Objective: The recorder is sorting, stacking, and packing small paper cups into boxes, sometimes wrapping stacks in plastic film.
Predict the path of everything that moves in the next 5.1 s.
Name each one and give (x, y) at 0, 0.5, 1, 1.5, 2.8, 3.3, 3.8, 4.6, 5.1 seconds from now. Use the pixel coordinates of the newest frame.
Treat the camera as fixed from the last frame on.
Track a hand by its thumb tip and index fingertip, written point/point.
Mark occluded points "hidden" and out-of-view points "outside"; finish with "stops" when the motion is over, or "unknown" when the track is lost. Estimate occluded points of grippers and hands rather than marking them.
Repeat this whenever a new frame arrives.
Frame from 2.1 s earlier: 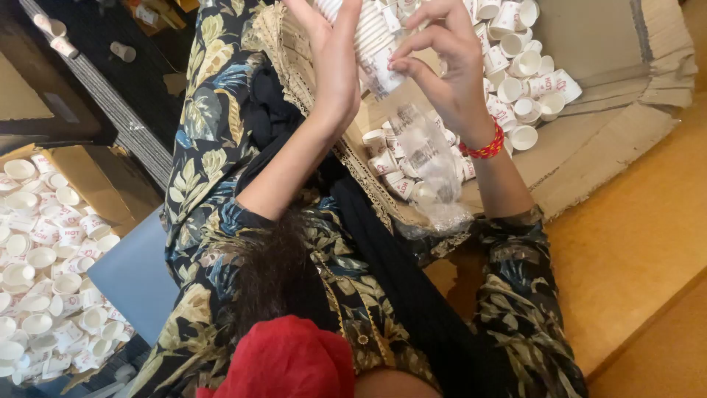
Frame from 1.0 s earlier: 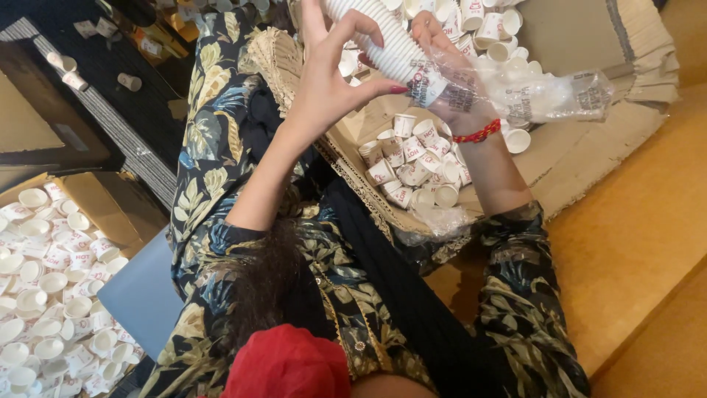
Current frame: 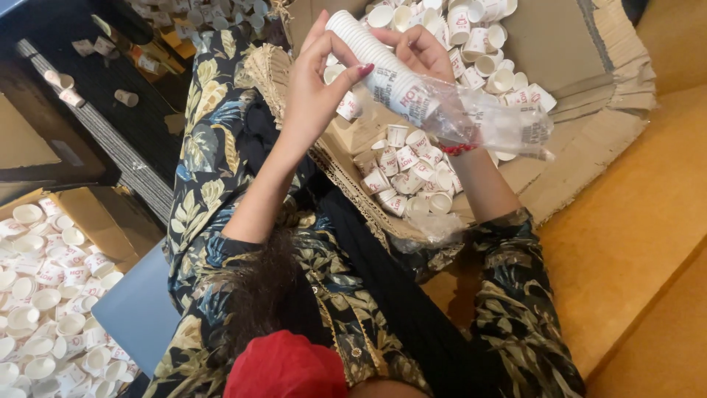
stack of white paper cups: (384, 72) (399, 87) (371, 118) (395, 163) (317, 100) (314, 137) (293, 136) (109, 14) hidden
clear printed plastic sleeve: (458, 111) (429, 115) (367, 129) (396, 171) (319, 122) (316, 155) (296, 148) (111, 16) hidden
left hand: (363, 72)/(351, 67) (351, 52)/(344, 47) (353, 48)/(348, 46) (371, 66)/(361, 41) (337, 99)/(300, 45) (332, 124)/(300, 84) (290, 84)/(273, 74) (142, 32)/(53, 2) outside
right hand: (405, 48)/(397, 54) (399, 33)/(394, 38) (415, 34)/(405, 49) (412, 98)/(383, 98) unknown

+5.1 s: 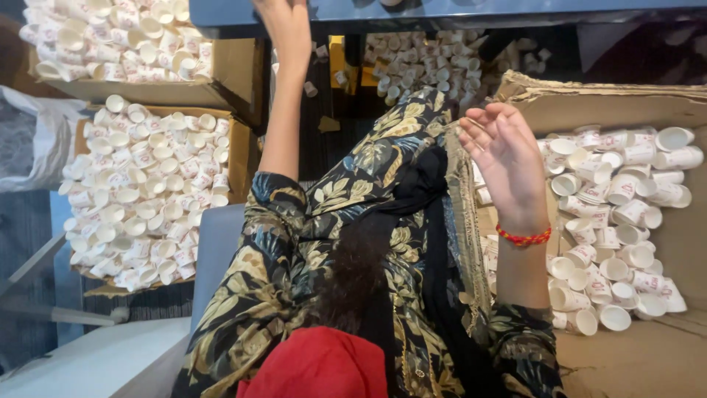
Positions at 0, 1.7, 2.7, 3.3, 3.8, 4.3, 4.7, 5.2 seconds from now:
stack of white paper cups: hidden hidden (524, 186) (551, 147) (526, 158) (513, 157) (497, 152) (495, 170)
left hand: outside (515, 187)/(536, 166) (502, 181)/(517, 172) (520, 155)/(538, 138) (510, 171)/(541, 140) (512, 173)/(522, 141) (481, 183)/(500, 160) (476, 183)/(496, 157)

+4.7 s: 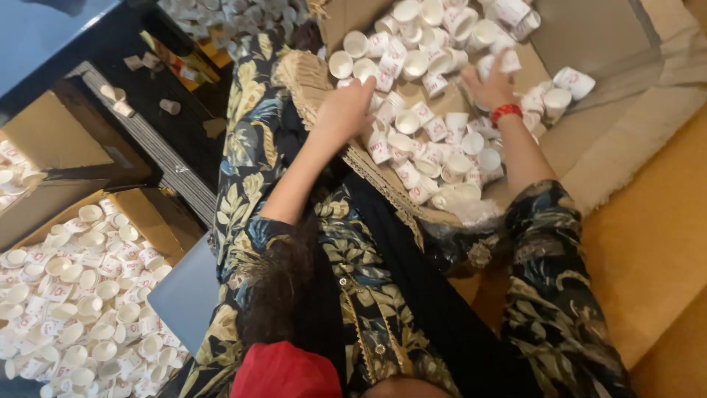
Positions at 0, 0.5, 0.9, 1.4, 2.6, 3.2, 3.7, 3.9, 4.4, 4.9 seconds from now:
stack of white paper cups: (362, 80) (372, 97) (382, 81) (376, 78) (372, 75) (372, 72) (365, 69) (363, 74) (365, 84) (388, 95)
white paper cup with red print: hidden (390, 118) (415, 69) hidden hidden hidden hidden hidden hidden hidden
left hand: (370, 118)/(369, 85) (366, 120)/(364, 85) (388, 108)/(380, 54) (381, 93)/(360, 47) (380, 84)/(359, 50) (382, 84)/(356, 46) (374, 83)/(346, 42) (372, 86)/(346, 44) (372, 101)/(359, 52) (397, 125)/(401, 59)
right hand: (463, 72)/(507, 46) (384, 121)/(378, 106) (403, 71)/(400, 55) (384, 109)/(397, 82) (375, 112)/(377, 100) (375, 119)/(371, 102) (409, 49)/(419, 43) (393, 71)/(395, 56) (397, 72)/(404, 53) (413, 72)/(379, 57)

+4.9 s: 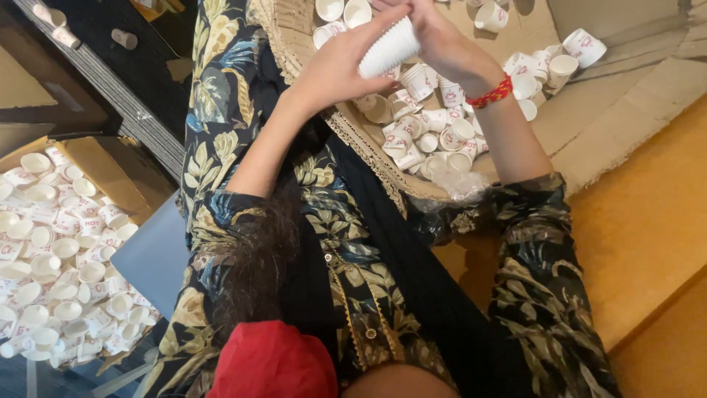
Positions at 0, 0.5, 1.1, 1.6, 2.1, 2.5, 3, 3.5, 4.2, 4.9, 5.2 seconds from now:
stack of white paper cups: (389, 49) (383, 30) (377, 27) (372, 45) (372, 16) (375, 7) (376, 5) (389, 17) (402, 33) (409, 27) (411, 35)
short stack of paper cups: (420, 81) (419, 65) outside (394, 15) hidden hidden hidden hidden hidden hidden hidden
left hand: (397, 85)/(407, 3) (386, 56)/outside (384, 56)/outside (385, 70)/outside (380, 60)/outside (375, 50)/outside (373, 52)/outside (386, 56)/outside (396, 74)/outside (394, 73)/outside (401, 80)/outside
right hand: (421, 20)/outside (417, 65)/(424, 57) outside (416, 7)/(397, 4) outside (385, 60)/(388, 32) (366, 108)/(365, 80) (425, 0)/outside (433, 6)/outside outside (442, 17)/(432, 21)

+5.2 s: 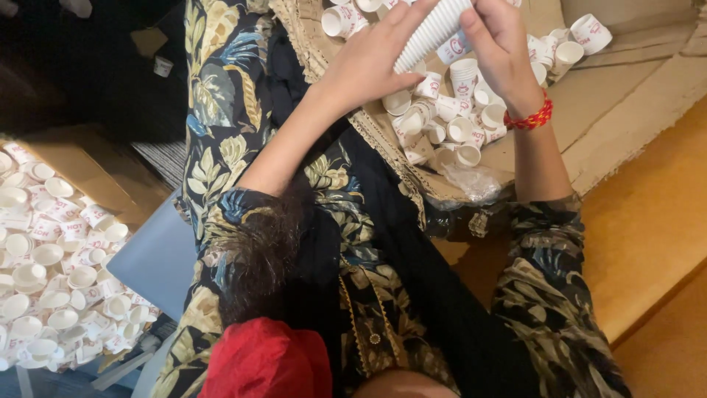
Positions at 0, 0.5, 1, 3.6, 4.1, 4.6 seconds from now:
stack of white paper cups: (431, 31) (418, 42) (418, 39) hidden outside outside
clear printed plastic sleeve: hidden hidden hidden outside (135, 7) (43, 28)
left hand: (416, 77)/outside (421, 65)/(420, 9) (418, 59)/outside unknown

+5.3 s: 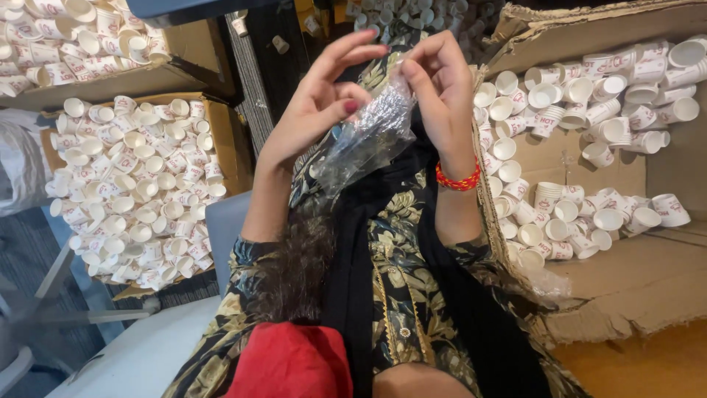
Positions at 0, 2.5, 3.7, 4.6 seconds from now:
stack of white paper cups: outside outside outside (324, 117)
clear printed plastic sleeve: (368, 135) (402, 175) (244, 7) (321, 135)
left hand: (353, 104)/(364, 45) (368, 36)/(352, 49) outside/(191, 2) outside/(276, 15)
right hand: (412, 58)/(416, 57) (440, 74)/(383, 84) outside (341, 32)/(320, 33)

